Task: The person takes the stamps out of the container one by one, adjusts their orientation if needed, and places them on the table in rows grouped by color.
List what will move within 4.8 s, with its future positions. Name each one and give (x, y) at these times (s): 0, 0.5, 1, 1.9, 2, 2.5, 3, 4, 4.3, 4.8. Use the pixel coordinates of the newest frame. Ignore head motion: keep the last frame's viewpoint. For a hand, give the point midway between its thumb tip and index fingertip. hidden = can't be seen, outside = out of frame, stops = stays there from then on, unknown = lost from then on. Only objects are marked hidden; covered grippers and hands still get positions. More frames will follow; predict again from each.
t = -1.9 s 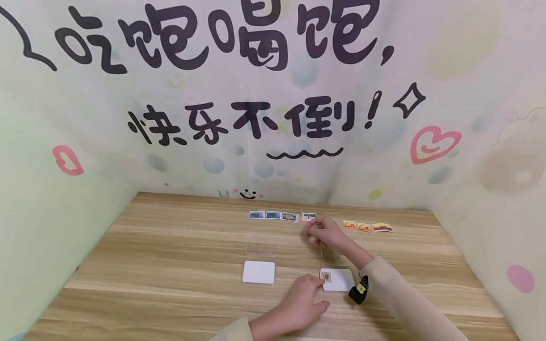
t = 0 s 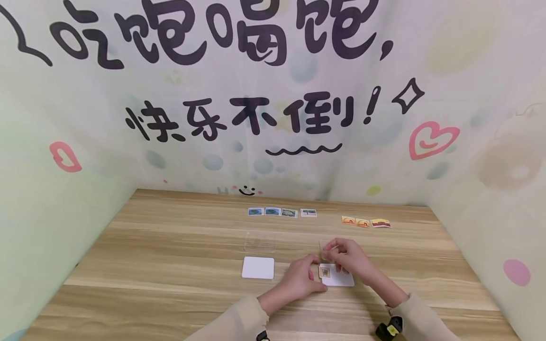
small beige and brown stamp: (325, 272) (325, 272) (325, 272) (326, 273) (326, 272) (327, 270) (332, 268) (337, 258) (338, 255) (338, 249)
right hand: (323, 253) (326, 260) (326, 268) (327, 272) (328, 272) (329, 271) (333, 266) (338, 254) (340, 251) (339, 246)

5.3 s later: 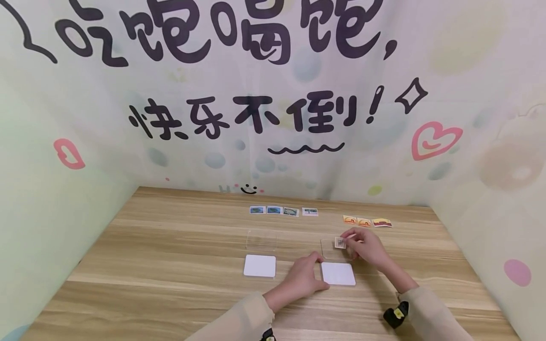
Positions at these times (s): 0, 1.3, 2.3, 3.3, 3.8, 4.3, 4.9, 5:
small beige and brown stamp: (340, 243) (340, 233) (340, 227) (339, 222) (338, 220) stops
right hand: (342, 240) (342, 229) (341, 224) (341, 219) (340, 216) stops

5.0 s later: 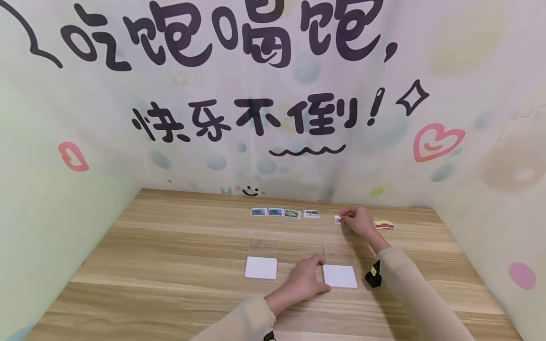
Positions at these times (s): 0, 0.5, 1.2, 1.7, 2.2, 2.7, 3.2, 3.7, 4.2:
left hand: (328, 276) (328, 276) (328, 275) (328, 276) (329, 275) (327, 275) (317, 267) (302, 249) (288, 243)
right hand: (340, 217) (341, 217) (343, 217) (347, 223) (348, 230) (347, 234) (347, 240) (347, 243) (348, 246)

